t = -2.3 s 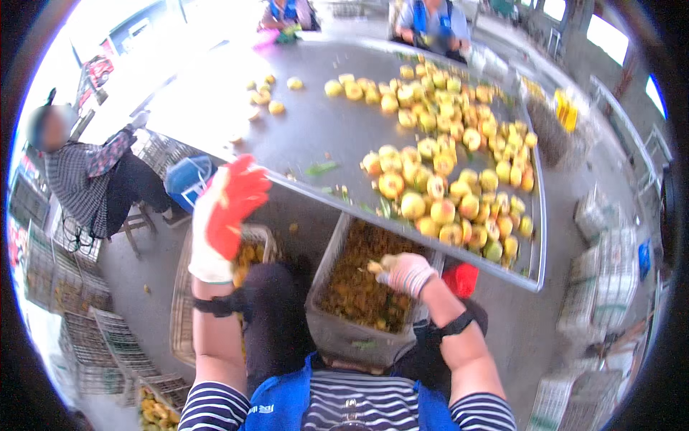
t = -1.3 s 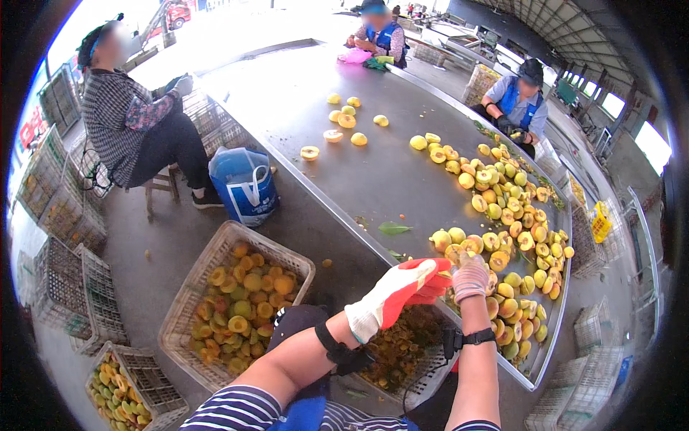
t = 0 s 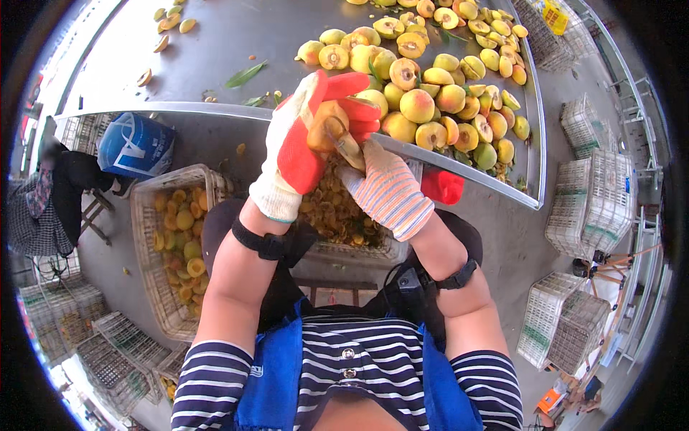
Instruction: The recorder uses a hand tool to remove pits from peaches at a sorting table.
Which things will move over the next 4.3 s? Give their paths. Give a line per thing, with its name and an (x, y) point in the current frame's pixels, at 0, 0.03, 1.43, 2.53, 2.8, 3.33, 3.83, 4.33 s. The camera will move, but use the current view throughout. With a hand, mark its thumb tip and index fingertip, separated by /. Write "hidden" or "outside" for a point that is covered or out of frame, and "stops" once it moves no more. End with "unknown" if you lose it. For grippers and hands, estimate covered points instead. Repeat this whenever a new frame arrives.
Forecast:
pitting tool with metal loop: (346, 144) (346, 146) (333, 134) (334, 79) (342, 138) (335, 144) (319, 144) (319, 151)
yellow peach half: (326, 126) (327, 127) (315, 168) hidden hidden hidden hidden hidden
yellow peach half: (405, 73) (405, 73) (405, 73) (301, 112) (309, 114) (317, 124) (307, 125) (309, 131)
left hand: (315, 76)/(355, 82) (317, 77)/(358, 85) (315, 124)/(348, 110) (263, 88)/(299, 66) (281, 75)/(311, 58) (295, 78)/(330, 68) (280, 78)/(311, 69) (282, 83)/(311, 75)
right hand: (341, 171)/(355, 150) (341, 172)/(355, 152) (320, 157)/(327, 130) (312, 120)/(330, 101) (332, 164)/(349, 135) (331, 166)/(343, 139) (318, 166)/(327, 142) (314, 179)/(321, 156)

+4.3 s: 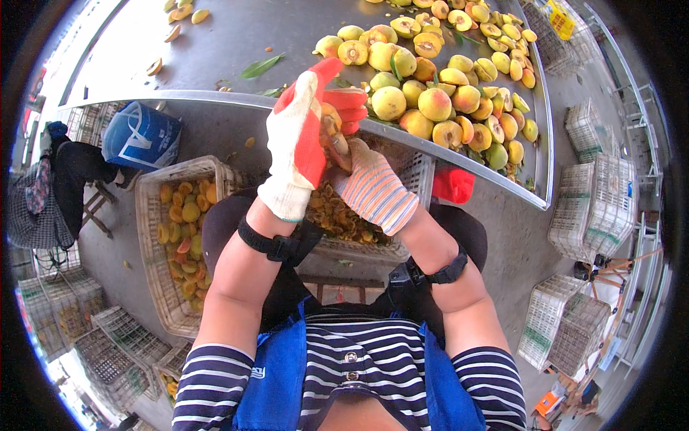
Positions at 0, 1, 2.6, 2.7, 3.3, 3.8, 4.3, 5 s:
pitting tool with metal loop: (337, 144) (371, 142) (382, 116) (375, 118) (341, 116) (328, 132) (341, 144) (340, 141)
yellow peach half: (388, 102) (388, 102) (344, 99) (344, 99) (325, 103) (316, 112) (332, 118) (334, 115)
left hand: (308, 73)/(334, 68) (314, 69)/(353, 69) (328, 73)/(335, 46) (319, 68)/(329, 44) (296, 77)/(302, 46) (312, 66)/(340, 55) (338, 71)/(370, 78) (320, 65)/(350, 59)
right hand: (331, 173)/(338, 149) (358, 175)/(367, 148) (363, 133)/(378, 105) (360, 137)/(372, 108) (329, 133)/(331, 137) (315, 162)/(315, 150) (321, 173)/(326, 151) (329, 164)/(334, 141)

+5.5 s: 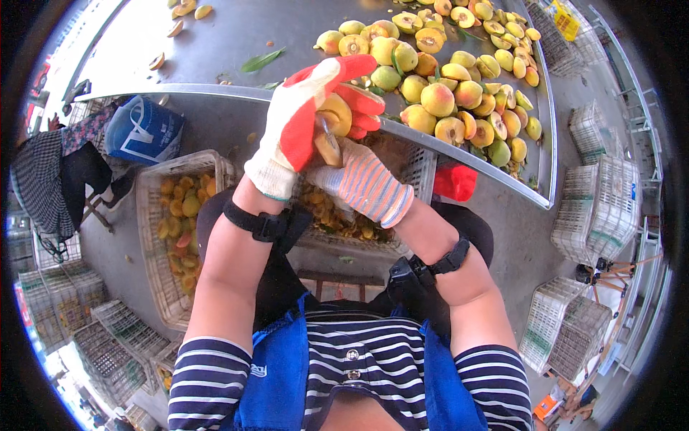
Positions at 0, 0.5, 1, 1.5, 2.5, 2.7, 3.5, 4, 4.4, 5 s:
pitting tool with metal loop: (327, 144) (365, 159) (403, 131) (302, 56) (352, 107) (355, 112) (344, 123) (335, 127) (332, 125) (342, 125)
yellow peach half: (334, 114) (322, 112) (321, 128) (284, 94) hidden hidden hidden hidden hidden hidden
yellow peach half: (354, 46) (354, 46) (354, 46) (341, 63) (315, 102) (323, 109) (325, 111) (323, 112) (323, 110) (313, 110)
left hand: (337, 61)/(369, 68) (300, 62)/(345, 62) (315, 70)/(348, 77) (294, 86)/(325, 75) (280, 66)/(320, 54) (293, 67)/(336, 57) (299, 70)/(340, 59) (300, 71)/(338, 65) (304, 68)/(340, 65) (290, 67)/(329, 58)
right hand: (302, 174)/(303, 143) (374, 170)/(378, 158) (405, 147)/(415, 132) (266, 93)/(289, 74) (334, 124)/(344, 93) (351, 140)/(362, 115) (345, 155)/(357, 132) (338, 162)/(350, 138) (343, 150)/(348, 135) (339, 149)/(350, 127)

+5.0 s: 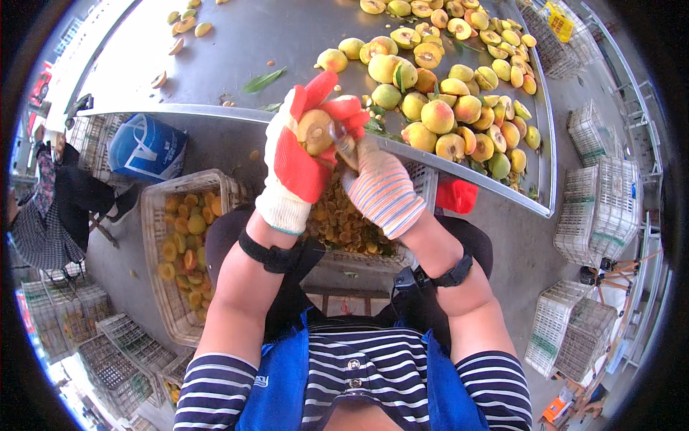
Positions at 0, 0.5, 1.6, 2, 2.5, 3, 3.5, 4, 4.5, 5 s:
pitting tool with metal loop: (344, 145) (330, 143) (337, 170) (331, 167) (342, 183) (337, 233) (393, 165) (333, 152) (350, 149) (430, 87)
yellow peach half: (315, 131) (319, 131) (335, 146) (330, 144) (342, 160) (363, 204) (343, 152) (328, 148) (324, 181) hidden
left hand: (293, 91)/(330, 80) (297, 96)/(330, 86) (358, 99)/(374, 120) (320, 87)/(365, 102) (358, 106)/(386, 141) (406, 169)/(409, 188) (332, 99)/(372, 96) (302, 107)/(350, 99) (307, 129)/(351, 112) (318, 112)/(355, 109)
right hand: (343, 170)/(352, 148) (334, 170)/(343, 153) (315, 191)/(315, 172) (314, 201)/(312, 186) (322, 212)/(325, 176) (343, 266)/(319, 229) (370, 199)/(380, 173) (332, 164)/(336, 152) (340, 169)/(351, 143) (420, 104)/(427, 91)

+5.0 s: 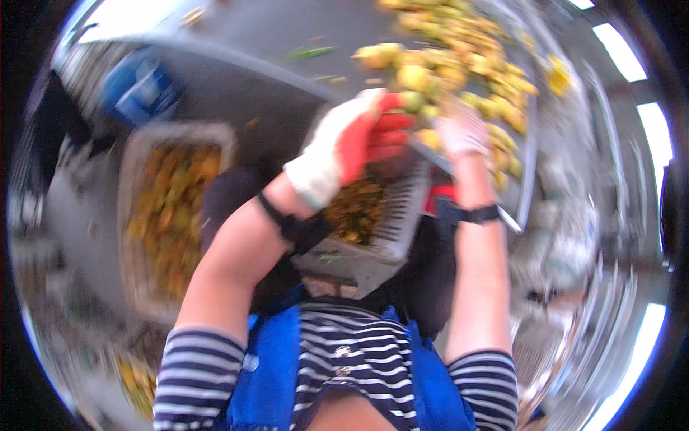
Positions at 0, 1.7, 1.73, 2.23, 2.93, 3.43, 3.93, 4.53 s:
pitting tool with metal loop: (447, 105) (393, 131) (393, 132) (378, 140) (378, 143) (379, 146) (377, 149) (369, 151)
yellow peach half: hidden (368, 115) (368, 115) (365, 126) (368, 124) (370, 122) (376, 130) (374, 132)
left hand: (374, 96)/(398, 104) (390, 76)/(400, 70) (392, 77)/(400, 70) (391, 84)/(406, 92) (401, 114)/(398, 121) (403, 86)/(408, 89) (419, 101)/(421, 120) (416, 104)/(414, 124)
right hand: (436, 115)/(442, 107) (386, 147)/(382, 158) (386, 146)/(380, 158) (371, 158)/(385, 150) (368, 164)/(373, 157) (365, 153)/(371, 137) (365, 171)/(358, 157) (348, 159)/(351, 136)

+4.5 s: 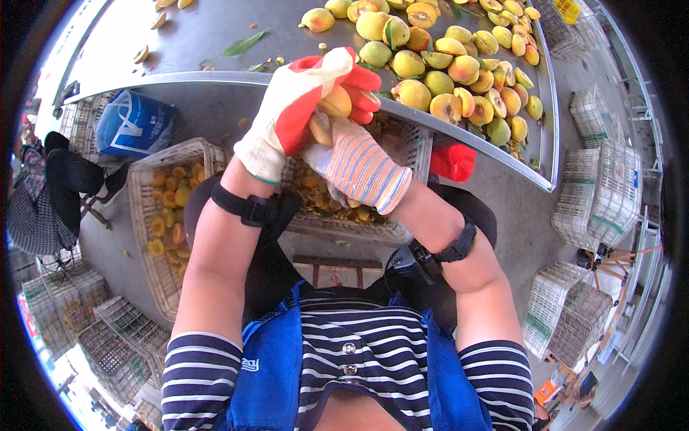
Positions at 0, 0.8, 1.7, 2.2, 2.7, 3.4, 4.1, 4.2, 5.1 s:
pitting tool with metal loop: (321, 128) (321, 130) (376, 157) (395, 168) (382, 187) (334, 163) (353, 149) (336, 145) (363, 150)
yellow peach half: (335, 102) (310, 87) (274, 77) (239, 82) (160, 253) hidden hidden hidden hidden
left hand: (348, 56)/(366, 81) (302, 45)/(348, 58) (232, 44)/(281, 30) (192, 47)/(224, 32) (143, 250)/(151, 241) (198, 216)/(192, 175) (327, 139)/(341, 120) (318, 119)/(343, 99) (361, 139)/(388, 119)
right hand: (294, 145)/(299, 117) (303, 160)/(303, 131) (400, 231)/(399, 223) (401, 182)/(396, 161) (385, 198)/(387, 186) (356, 183)/(352, 162) (360, 177)/(357, 153) (363, 172)/(359, 146) (382, 176)/(385, 144)

